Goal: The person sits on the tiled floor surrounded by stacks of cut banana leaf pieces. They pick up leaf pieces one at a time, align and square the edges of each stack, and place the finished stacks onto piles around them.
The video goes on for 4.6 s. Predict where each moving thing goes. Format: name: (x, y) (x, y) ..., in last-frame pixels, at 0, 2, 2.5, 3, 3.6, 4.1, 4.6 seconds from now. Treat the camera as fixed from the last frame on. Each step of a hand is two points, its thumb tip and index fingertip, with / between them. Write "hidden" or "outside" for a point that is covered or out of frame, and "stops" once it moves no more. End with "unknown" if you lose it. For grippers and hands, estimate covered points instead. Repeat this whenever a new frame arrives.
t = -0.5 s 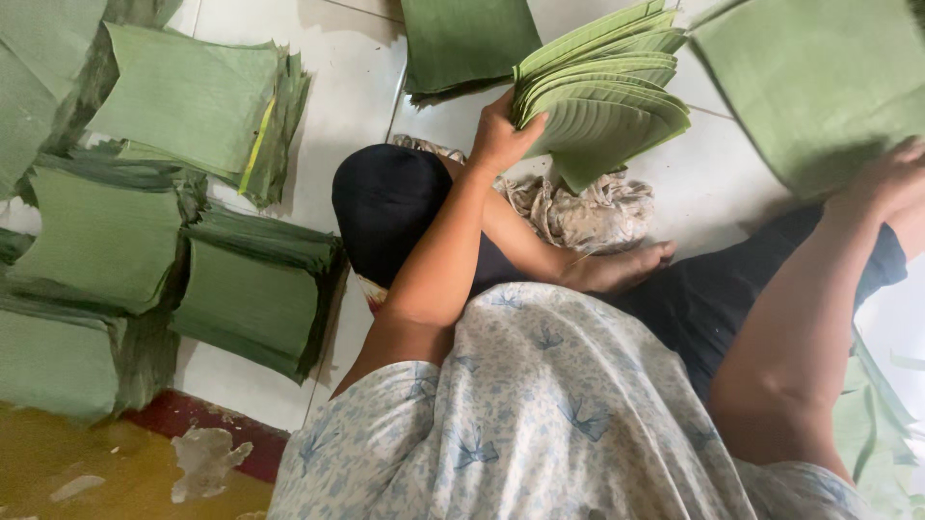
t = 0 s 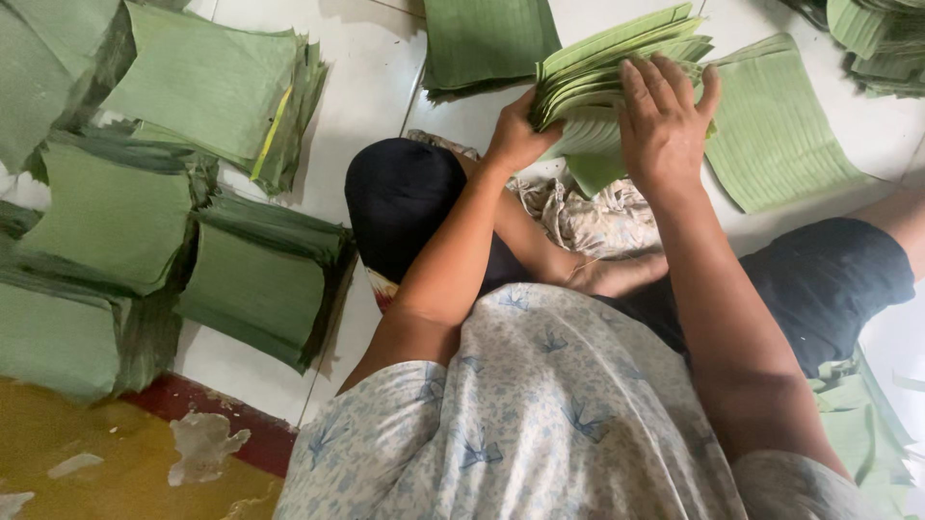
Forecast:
bundle of banana leaf pieces: (600, 84) (615, 117) (613, 109) (615, 95) (602, 109) (595, 123) (598, 93)
banana leaf piece: hidden hidden hidden hidden (652, 86) (722, 73) (915, 74)
left hand: (564, 122)/(559, 83) (571, 110)/(570, 82) (566, 111)/(566, 84) (572, 116)/(570, 76) (587, 124)/(575, 78) (573, 117)/(574, 84) (552, 107)/(548, 76)

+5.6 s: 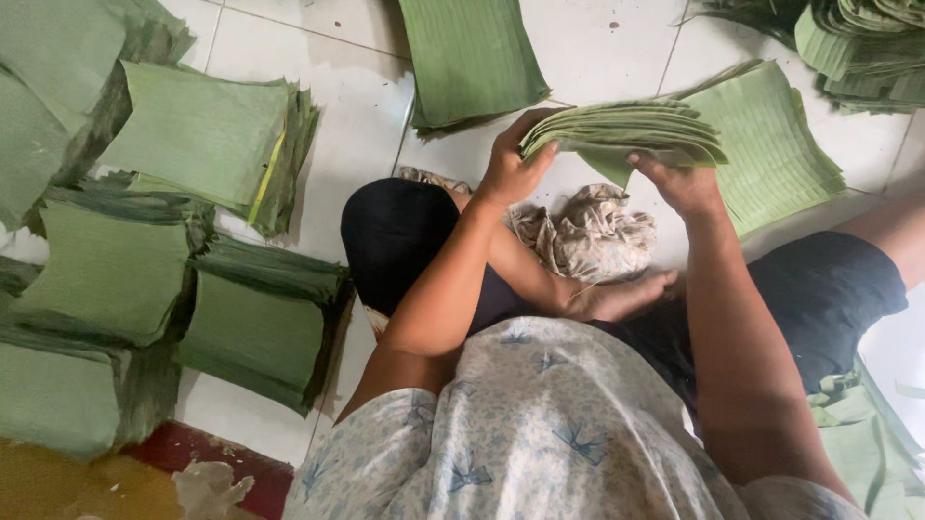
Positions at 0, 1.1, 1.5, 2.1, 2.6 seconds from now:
bundle of banana leaf pieces: (622, 134) (606, 125) (609, 128) (584, 125) (606, 124)
banana leaf piece: hidden (681, 118) (717, 128) (766, 143) (766, 143)
left hand: (554, 145)/(555, 119) (561, 137)/(553, 112) (552, 131)/(549, 110) (558, 142)/(547, 103) (571, 137)/(547, 87)
right hand: (625, 154)/(635, 133) (731, 86)/(739, 82) unknown

